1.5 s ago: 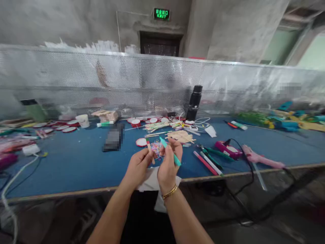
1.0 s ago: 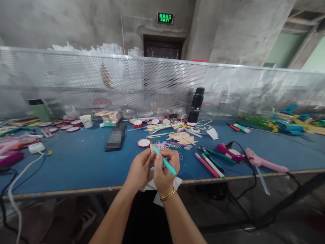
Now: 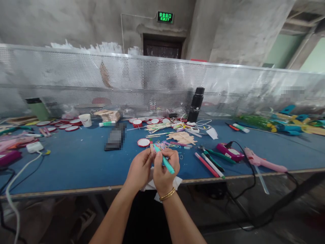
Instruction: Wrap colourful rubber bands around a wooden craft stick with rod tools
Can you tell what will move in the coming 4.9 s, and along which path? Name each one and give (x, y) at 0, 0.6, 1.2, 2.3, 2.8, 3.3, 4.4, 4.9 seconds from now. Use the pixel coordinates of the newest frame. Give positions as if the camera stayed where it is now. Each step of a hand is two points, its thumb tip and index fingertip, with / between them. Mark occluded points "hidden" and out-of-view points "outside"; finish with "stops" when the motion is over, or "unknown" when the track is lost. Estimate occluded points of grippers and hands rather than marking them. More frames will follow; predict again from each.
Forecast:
teal marker pen: (164, 159) (162, 160) (162, 159) (167, 153) (167, 152) (167, 154) (165, 156) (162, 158)
right hand: (160, 152)/(159, 156) (158, 153)/(157, 156) (159, 153)/(158, 156) (161, 148)/(162, 143) (156, 147)/(163, 145) (157, 148)/(162, 146) (161, 152)/(162, 151) (158, 154)/(158, 156)

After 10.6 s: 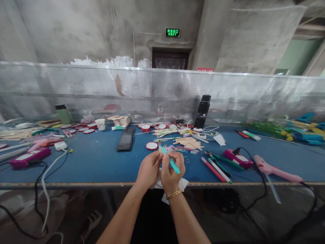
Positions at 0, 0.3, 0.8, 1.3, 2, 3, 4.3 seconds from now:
right hand: (167, 154)/(166, 158) (166, 154)/(165, 158) (168, 154)/(167, 157) (167, 154)/(167, 157) (167, 154)/(166, 157) (162, 149)/(165, 148) (163, 150)/(165, 149)

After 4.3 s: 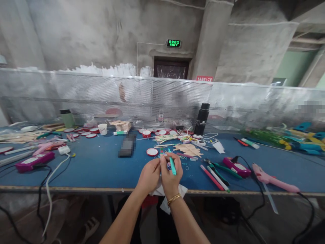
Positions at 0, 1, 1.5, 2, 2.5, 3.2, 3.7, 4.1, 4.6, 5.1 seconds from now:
right hand: (164, 156)/(166, 155) (164, 156)/(166, 155) (163, 155)/(166, 154) (163, 156)/(166, 154) (163, 156)/(166, 154) (170, 162)/(169, 161) (168, 163)/(166, 166) stops

